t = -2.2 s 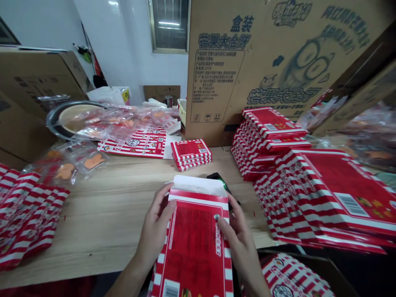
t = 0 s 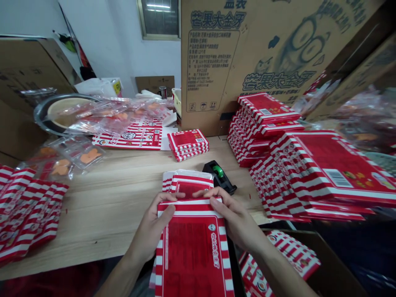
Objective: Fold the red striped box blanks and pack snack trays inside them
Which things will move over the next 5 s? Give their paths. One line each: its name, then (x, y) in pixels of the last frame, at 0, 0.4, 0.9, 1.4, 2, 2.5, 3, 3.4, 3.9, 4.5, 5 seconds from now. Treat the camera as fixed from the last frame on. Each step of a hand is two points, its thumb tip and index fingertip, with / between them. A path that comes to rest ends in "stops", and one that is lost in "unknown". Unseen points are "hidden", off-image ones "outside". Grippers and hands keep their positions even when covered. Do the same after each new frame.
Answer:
red striped snack box: (194, 258) (191, 277) (154, 276) (122, 279) (128, 275) (107, 221) (109, 225) stops
red striped snack box: (192, 185) (192, 185) (192, 185) (192, 185) (192, 185) (190, 223) (194, 226) (187, 243) (186, 255) (189, 264) (194, 264)
left hand: (173, 204)/(172, 204) (165, 214)/(162, 223) (128, 218)/(128, 224) (117, 212)/(117, 219) (145, 229)/(144, 234) (114, 178)/(111, 183) (175, 187)/(176, 175) (169, 200)/(175, 207) (172, 201)/(175, 186) (175, 206)/(176, 206) (178, 208)/(185, 204)
right hand: (211, 198)/(204, 200) (210, 222)/(202, 225) (232, 184)/(230, 189) (239, 189)/(237, 197) (153, 267)/(139, 196) (214, 185)/(215, 178) (212, 191)/(215, 176) (213, 204)/(211, 204) (216, 206)/(212, 193) (203, 208)/(205, 207) (193, 212)/(194, 212)

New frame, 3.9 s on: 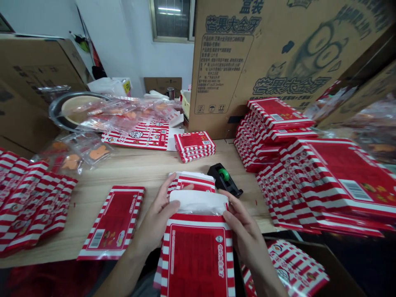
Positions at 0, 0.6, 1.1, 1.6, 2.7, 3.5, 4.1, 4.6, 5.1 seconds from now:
red striped snack box: (197, 258) (201, 266) (205, 268) (203, 271) (211, 281) (206, 280) (207, 281) (142, 239) (137, 248)
left hand: (181, 202)/(183, 187) (183, 207)/(185, 207) (186, 210)/(193, 206) (185, 214)/(188, 213) (189, 229)/(188, 227) (186, 223)/(183, 222) (188, 224)/(183, 225) (130, 180)/(123, 188) (150, 185)/(148, 190)
right hand: (225, 210)/(221, 196) (213, 212)/(214, 210) (202, 214)/(202, 215) (200, 214)/(200, 219) (235, 221)/(234, 227) (240, 243)/(230, 225) (244, 251)/(237, 236) (241, 185)/(238, 190) unknown

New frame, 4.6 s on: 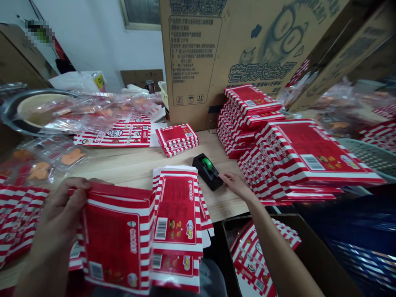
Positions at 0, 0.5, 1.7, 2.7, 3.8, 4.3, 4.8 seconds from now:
red striped snack box: (118, 239) (113, 249) (76, 235) stops
red striped snack box: (178, 211) (178, 211) (178, 213) (177, 252) (176, 261) (177, 260) (123, 249)
left hand: (94, 181)/(89, 190) (120, 183)/(120, 189) (131, 180)/(132, 175) (145, 196)/(157, 188) (155, 208)/(158, 207) (157, 218)/(160, 216) (113, 187)/(113, 188)

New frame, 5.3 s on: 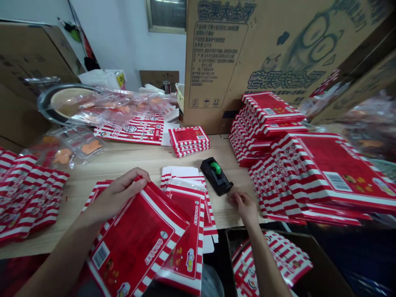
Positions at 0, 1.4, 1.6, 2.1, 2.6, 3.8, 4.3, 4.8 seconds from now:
red striped snack box: (137, 243) (97, 219) stops
red striped snack box: (184, 231) (182, 228) (178, 232) (173, 238) (171, 245) (177, 251) stops
left hand: (148, 181)/(147, 186) (174, 196)/(173, 182) (163, 198)/(165, 188) (158, 193)/(162, 193) (157, 192)/(159, 192) (162, 205)/(163, 208) (166, 209)/(166, 207) (167, 209)/(166, 207)
right hand: (234, 187)/(232, 195) (203, 197)/(206, 186) (204, 200)/(201, 196) (198, 197)/(195, 187) (183, 198)/(187, 198) (201, 201)/(188, 202) (202, 217)/(190, 205) (204, 214)/(193, 206)

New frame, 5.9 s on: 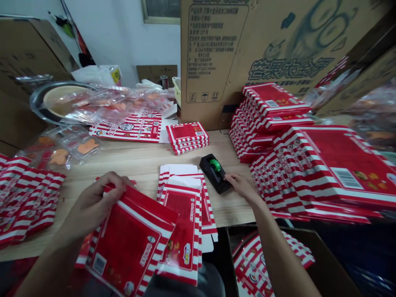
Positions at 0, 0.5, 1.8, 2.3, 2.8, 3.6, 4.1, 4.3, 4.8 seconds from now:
red striped snack box: (130, 243) (140, 250) (85, 220) (81, 221) stops
red striped snack box: (181, 227) (181, 227) (178, 230) (174, 234) (173, 247) (173, 253) (176, 253) (177, 254) (172, 252)
left hand: (125, 184)/(118, 193) (157, 187)/(154, 194) (96, 170)/(93, 172) (166, 197)/(164, 184) (159, 197)/(161, 202) (159, 204)/(162, 199) (155, 201)/(157, 204) (157, 203)/(157, 206) (156, 207)/(154, 212)
right hand: (225, 174)/(226, 179) (230, 185)/(231, 191) (193, 198)/(200, 185) (196, 200)/(198, 185) (199, 203)/(197, 205) (185, 205)/(187, 206) (184, 208)/(183, 207) (177, 209)/(175, 210) (190, 206)/(184, 205)

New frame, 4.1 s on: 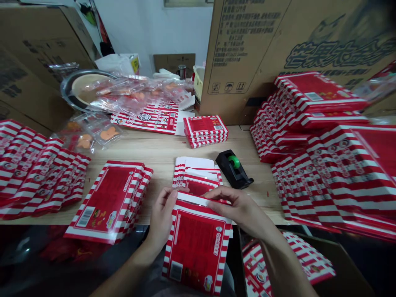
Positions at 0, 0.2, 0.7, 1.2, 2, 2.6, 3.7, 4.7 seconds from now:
red striped snack box: (197, 243) (197, 244) (192, 242) (195, 244) (182, 225) (198, 242) (103, 201) (103, 201)
red striped snack box: (201, 183) (201, 183) (201, 183) (201, 183) (201, 183) (201, 183) (197, 212) (197, 215)
left hand: (176, 191)/(177, 194) (177, 192)/(177, 196) (176, 196)/(174, 201) (181, 202)/(179, 200) (180, 179)/(177, 178) (207, 192)/(207, 194) (182, 187)/(178, 172) (185, 185)/(189, 190)
right hand: (207, 201)/(205, 200) (198, 201)/(197, 202) (213, 200)/(206, 198) (221, 218)/(216, 211) (250, 184)/(248, 189) (227, 219)/(212, 170) (212, 187)/(216, 178) unknown

